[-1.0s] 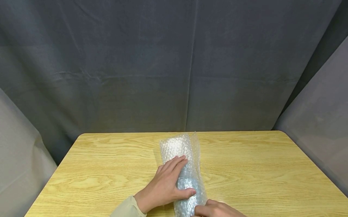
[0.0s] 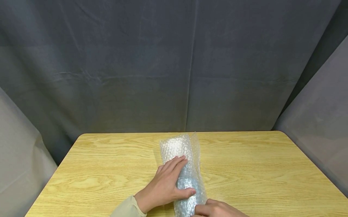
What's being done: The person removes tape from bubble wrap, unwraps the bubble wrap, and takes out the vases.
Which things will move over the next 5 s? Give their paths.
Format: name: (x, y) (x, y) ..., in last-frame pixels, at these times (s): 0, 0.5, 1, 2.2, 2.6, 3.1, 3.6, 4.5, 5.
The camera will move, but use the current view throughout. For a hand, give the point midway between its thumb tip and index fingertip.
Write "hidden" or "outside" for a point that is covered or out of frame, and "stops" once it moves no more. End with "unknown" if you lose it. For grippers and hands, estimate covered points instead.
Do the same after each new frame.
right hand: outside outside outside outside outside outside outside (215, 214) (222, 205)

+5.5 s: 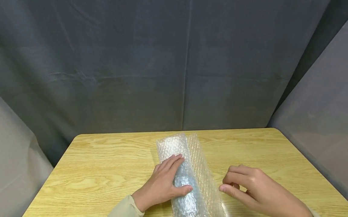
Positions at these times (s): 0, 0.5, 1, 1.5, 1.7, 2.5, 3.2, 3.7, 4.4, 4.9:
right hand: (226, 189) (225, 175) (219, 173) (210, 175) (208, 174) (203, 183) (203, 188) (204, 189) (204, 192) (203, 192)

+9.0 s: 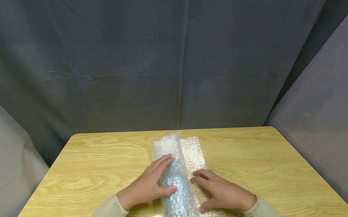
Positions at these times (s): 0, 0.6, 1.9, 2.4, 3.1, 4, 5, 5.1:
light blue vase: (175, 187) (172, 188) hidden (165, 187) (166, 188) (165, 188) (161, 189) (159, 189)

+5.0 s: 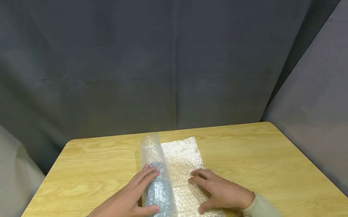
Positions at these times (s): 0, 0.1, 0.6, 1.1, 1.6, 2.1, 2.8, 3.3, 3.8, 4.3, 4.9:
clear bubble wrap sheet: (176, 178) (175, 178) (173, 179) (171, 180) (170, 181) stops
light blue vase: (158, 192) (156, 192) (152, 193) (147, 193) stops
left hand: (165, 184) (163, 184) (156, 187) (148, 190) (147, 190) (147, 189) (152, 188) (159, 186) (161, 185) (159, 186) (154, 187)

